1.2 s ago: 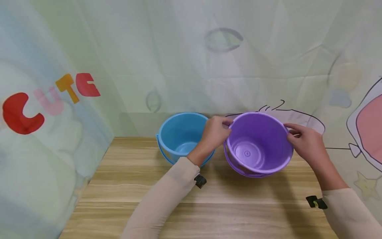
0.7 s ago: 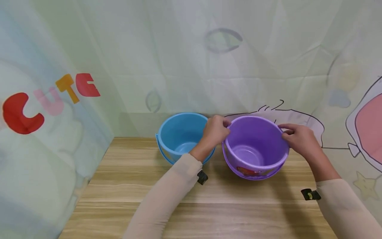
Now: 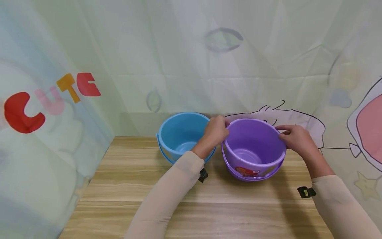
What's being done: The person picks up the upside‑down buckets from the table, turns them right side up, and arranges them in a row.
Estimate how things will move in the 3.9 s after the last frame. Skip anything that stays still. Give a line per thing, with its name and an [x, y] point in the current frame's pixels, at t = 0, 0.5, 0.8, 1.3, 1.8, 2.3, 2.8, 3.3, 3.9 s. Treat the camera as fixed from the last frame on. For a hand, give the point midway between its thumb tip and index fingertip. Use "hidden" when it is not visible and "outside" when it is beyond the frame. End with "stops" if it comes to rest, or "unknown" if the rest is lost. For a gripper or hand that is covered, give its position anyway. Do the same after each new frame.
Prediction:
purple plastic bucket: [254, 149] [254, 149] [254, 149] [253, 149] [254, 149] [253, 146] [253, 143] stops
left hand: [218, 130] [223, 125] [224, 130] [226, 141] [226, 144] [225, 141] [224, 136] stops
right hand: [269, 132] [270, 132] [272, 135] [271, 142] [270, 144] [270, 141] stops

